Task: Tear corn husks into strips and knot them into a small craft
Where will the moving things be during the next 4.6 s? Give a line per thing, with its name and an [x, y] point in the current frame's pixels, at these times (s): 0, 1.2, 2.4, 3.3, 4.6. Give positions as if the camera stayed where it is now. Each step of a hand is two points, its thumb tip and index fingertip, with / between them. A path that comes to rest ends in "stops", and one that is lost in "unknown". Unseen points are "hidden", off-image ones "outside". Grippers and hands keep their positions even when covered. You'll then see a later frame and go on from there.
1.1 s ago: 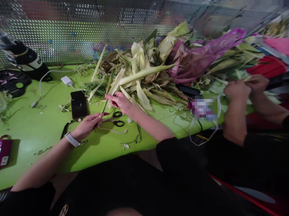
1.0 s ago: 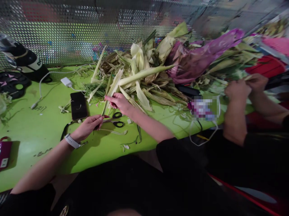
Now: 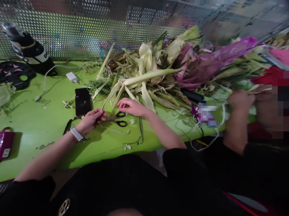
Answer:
pale green corn husk piece with thin strips: [112, 95] [105, 97] [103, 94] [105, 93] [96, 101]
black-handled scissors: [116, 119] [116, 119] [128, 124] [126, 124] [111, 118]
left hand: [105, 111]/[104, 114] [102, 109]/[99, 111] [99, 105]/[96, 106] [101, 103]/[99, 105] [87, 115]/[84, 116]
right hand: [118, 111]/[120, 111] [117, 110]/[117, 108] [131, 127]/[131, 131] [129, 124]/[128, 130] [108, 116]/[114, 123]

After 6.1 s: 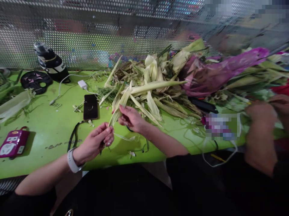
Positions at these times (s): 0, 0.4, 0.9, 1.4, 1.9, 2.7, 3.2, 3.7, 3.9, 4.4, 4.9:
pale green corn husk piece with thin strips: [119, 109] [116, 101] [115, 101] [114, 104] [113, 105] [112, 104] [112, 104] [112, 105] [112, 105] [113, 105] [115, 107]
left hand: [114, 126]/[110, 130] [113, 109]/[112, 109] [111, 110]/[111, 111] [112, 115]/[110, 116] [109, 118]/[110, 117] [107, 115]/[108, 113] [107, 116]/[107, 115] [107, 116]/[107, 116] [107, 117]/[108, 116] [107, 117]/[108, 117] [110, 119]/[110, 120]
right hand: [117, 104]/[115, 111] [116, 117]/[114, 113] [121, 116]/[122, 119] [114, 117]/[116, 120] [115, 112]/[117, 112] [115, 113]/[114, 114] [105, 117]/[104, 112] [106, 116]/[110, 116] [113, 116]/[114, 115] [111, 118]/[114, 118] [117, 124]/[119, 127]

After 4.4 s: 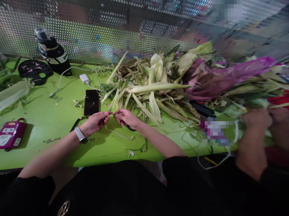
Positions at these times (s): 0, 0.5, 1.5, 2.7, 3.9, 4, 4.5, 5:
pale green corn husk piece with thin strips: [116, 102] [117, 104] [118, 101] [116, 101] [117, 104] [117, 105] [121, 104] [119, 105]
left hand: [108, 114]/[110, 113] [111, 116]/[111, 117] [112, 116]/[112, 114] [110, 114]/[110, 114] [113, 115]/[111, 117] [113, 115]/[112, 117] [113, 121]/[114, 121] [112, 117]/[112, 117]
right hand: [112, 115]/[115, 115] [118, 122]/[120, 124] [114, 113]/[116, 117] [114, 110]/[114, 111] [115, 123]/[114, 125] [115, 123]/[115, 125] [114, 118]/[114, 120] [115, 120]/[113, 118]

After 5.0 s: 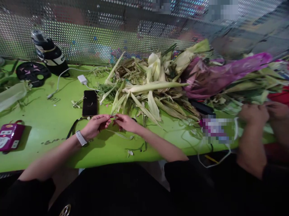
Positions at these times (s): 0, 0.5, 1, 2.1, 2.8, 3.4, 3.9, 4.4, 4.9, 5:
left hand: [111, 117]/[111, 117] [110, 117]/[110, 117] [109, 115]/[109, 116] [111, 116]/[110, 116] [111, 121]/[115, 117] [117, 125]/[116, 129] [116, 126]/[119, 125] [115, 118]/[114, 118] stops
right hand: [113, 120]/[111, 118] [108, 118]/[111, 118] [114, 119]/[114, 115] [107, 124]/[112, 124] [112, 119]/[117, 123] [115, 121]/[120, 122] [117, 108]/[120, 117] [116, 112]/[118, 112] [117, 113]/[120, 117] [116, 112]/[121, 116]

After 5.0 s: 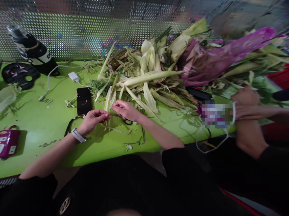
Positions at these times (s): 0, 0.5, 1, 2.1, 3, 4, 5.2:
left hand: [110, 116]/[108, 116] [110, 118]/[110, 118] [109, 115]/[108, 115] [112, 118]/[110, 119] [110, 120]/[110, 117] [107, 119]/[107, 116] [105, 121]/[109, 119]
right hand: [110, 110]/[115, 113] [123, 95]/[123, 94] [112, 118]/[113, 118] [109, 114]/[116, 118] [115, 122]/[106, 113] [112, 120]/[104, 110] [112, 114]/[108, 112]

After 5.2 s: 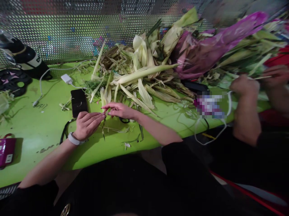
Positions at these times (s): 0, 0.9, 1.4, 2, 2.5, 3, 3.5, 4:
left hand: [101, 122]/[104, 119] [98, 115]/[98, 114] [95, 111]/[95, 110] [100, 116]/[98, 118] [102, 117]/[102, 118] [104, 119]/[103, 117] [108, 123]/[106, 123] [105, 121]/[103, 120]
right hand: [107, 114]/[103, 113] [115, 111]/[117, 112] [108, 106]/[111, 109] [108, 115]/[111, 116] [108, 113]/[110, 114] [110, 117]/[113, 118] [104, 118]/[107, 119] [102, 115]/[110, 120]

